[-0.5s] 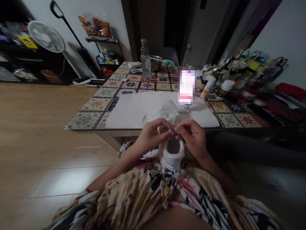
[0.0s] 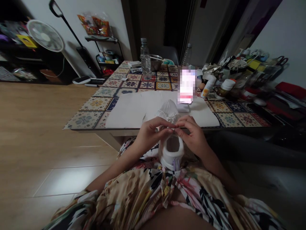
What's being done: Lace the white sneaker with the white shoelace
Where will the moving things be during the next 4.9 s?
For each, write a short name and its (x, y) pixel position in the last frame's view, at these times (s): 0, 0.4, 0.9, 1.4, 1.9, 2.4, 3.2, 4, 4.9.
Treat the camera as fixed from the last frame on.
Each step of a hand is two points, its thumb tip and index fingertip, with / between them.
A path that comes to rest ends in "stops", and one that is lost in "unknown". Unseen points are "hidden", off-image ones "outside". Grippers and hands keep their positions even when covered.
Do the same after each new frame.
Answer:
white shoelace: (174, 130) (174, 130) (170, 131) (168, 127) (169, 129) (169, 135) (171, 138) (171, 130) (174, 139)
left hand: (172, 130)/(173, 130) (173, 129)/(171, 130) (174, 127)/(171, 128) (166, 120)/(166, 123) (164, 126)/(161, 127) (169, 142)/(167, 139) (172, 144)/(171, 144) (153, 143)/(153, 145) (175, 142)/(172, 143)
right hand: (175, 129)/(173, 129) (175, 128)/(173, 131) (174, 133)/(169, 134) (178, 138)/(177, 142) (180, 127)/(178, 131) (173, 136)/(168, 135) (175, 137)/(170, 136) (210, 123)/(204, 122) (175, 144)/(173, 145)

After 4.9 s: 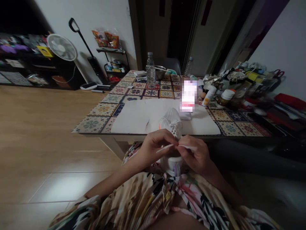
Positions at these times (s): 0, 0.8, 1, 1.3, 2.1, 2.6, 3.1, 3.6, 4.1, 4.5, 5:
white shoelace: (176, 145) (177, 140) (177, 142) (176, 134) (174, 135) (176, 137) (176, 134) (176, 136) (175, 135) (175, 135) (173, 136)
left hand: (177, 148)/(175, 149) (175, 144)/(175, 146) (179, 147)/(176, 146) (164, 128)/(160, 133) (166, 140)/(163, 142) (163, 139)/(162, 143) (176, 139)/(174, 140) (177, 139)/(174, 137) (175, 138)/(173, 136) stops
right hand: (178, 150)/(176, 151) (180, 148)/(178, 145) (180, 149)/(175, 150) (203, 137)/(201, 140) (182, 138)/(184, 141) (191, 145)/(191, 146) (178, 135)/(176, 135) (177, 136)/(177, 137) (176, 138)/(173, 137) (177, 138)/(178, 135) (176, 140)/(169, 139)

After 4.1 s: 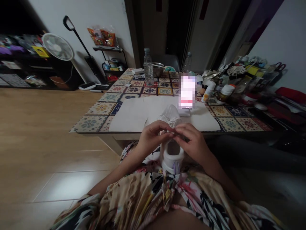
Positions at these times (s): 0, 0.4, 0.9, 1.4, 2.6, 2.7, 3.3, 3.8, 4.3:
white shoelace: (174, 132) (173, 131) (171, 133) (170, 131) (172, 141) (172, 143) (173, 136) (173, 141) (180, 145)
left hand: (173, 134)/(171, 133) (172, 133)/(170, 133) (173, 134)/(169, 132) (169, 128)/(167, 126) (173, 146)/(172, 142) (175, 146)/(170, 146) (135, 146)/(133, 148) (178, 145)/(176, 141) (179, 150)/(176, 153)
right hand: (174, 135)/(171, 134) (175, 135)/(176, 131) (174, 136)/(167, 136) (174, 146)/(173, 149) (177, 140)/(176, 138) (176, 139)/(172, 140) (217, 143)/(211, 149) (178, 147)/(175, 148) (188, 140)/(187, 145)

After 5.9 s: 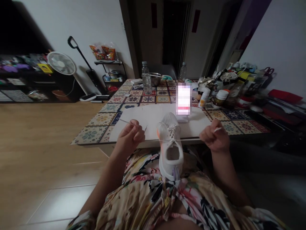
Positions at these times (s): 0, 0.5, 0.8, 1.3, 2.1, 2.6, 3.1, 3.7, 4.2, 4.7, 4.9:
left hand: (140, 126)/(137, 128) (158, 144)/(158, 149) (159, 147)/(155, 147) (168, 142)/(165, 144) (176, 144)/(170, 143) (173, 141)/(171, 142) (174, 141)/(172, 141) (171, 139)/(168, 140) (173, 139)/(170, 137) (168, 132)/(166, 136) (168, 132)/(167, 136)
right hand: (215, 128)/(213, 134) (181, 144)/(181, 148) (189, 147)/(188, 148) (179, 139)/(177, 141) (178, 137)/(178, 136) (173, 141)/(173, 143) (173, 143)/(168, 141) (173, 147)/(171, 145) (173, 143)/(171, 144) (174, 156)/(177, 156) (173, 158)/(178, 158)

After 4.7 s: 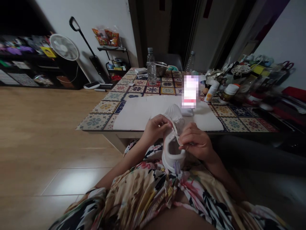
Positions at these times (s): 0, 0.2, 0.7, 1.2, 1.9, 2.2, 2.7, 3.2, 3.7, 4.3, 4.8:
white shoelace: (175, 132) (175, 134) (177, 137) (177, 136) (175, 134) (177, 132) (178, 135) (183, 145) (179, 140) (180, 134) (176, 132)
left hand: (172, 124)/(170, 127) (172, 124)/(170, 128) (175, 142)/(174, 136) (175, 140)/(174, 138) (162, 137)/(156, 143) (130, 135)/(137, 140) (173, 149)/(175, 133) (182, 149)/(179, 150) (177, 142)/(175, 144) (171, 128)/(166, 130) (154, 121)/(152, 123)
right hand: (178, 148)/(181, 148) (177, 149)/(181, 150) (186, 158)/(187, 162) (182, 139)/(177, 139) (178, 140)/(178, 141) (195, 143)/(191, 146) (198, 134)/(195, 136) (189, 145)/(186, 151) (184, 144)/(179, 143) (198, 139)/(197, 140) (209, 131)/(205, 140)

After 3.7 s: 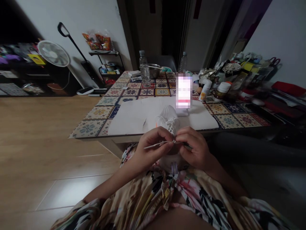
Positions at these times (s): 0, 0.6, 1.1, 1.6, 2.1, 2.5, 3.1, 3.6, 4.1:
white shoelace: (173, 141) (174, 135) (170, 133) (170, 132) (173, 129) (171, 130) (170, 132) stops
left hand: (172, 144)/(170, 145) (165, 130)/(160, 132) (147, 124)/(146, 126) (155, 139)/(154, 141) (163, 126)/(160, 130) (169, 133)/(167, 135) (172, 137)/(168, 136) (172, 138)/(166, 137) (170, 135)/(168, 137)
right hand: (179, 145)/(174, 144) (191, 139)/(191, 140) (202, 130)/(201, 139) (182, 140)/(181, 140) (183, 134)/(179, 134) (176, 130)/(173, 129) (170, 137)/(172, 137) (172, 135)/(170, 134) (170, 136)/(170, 138)

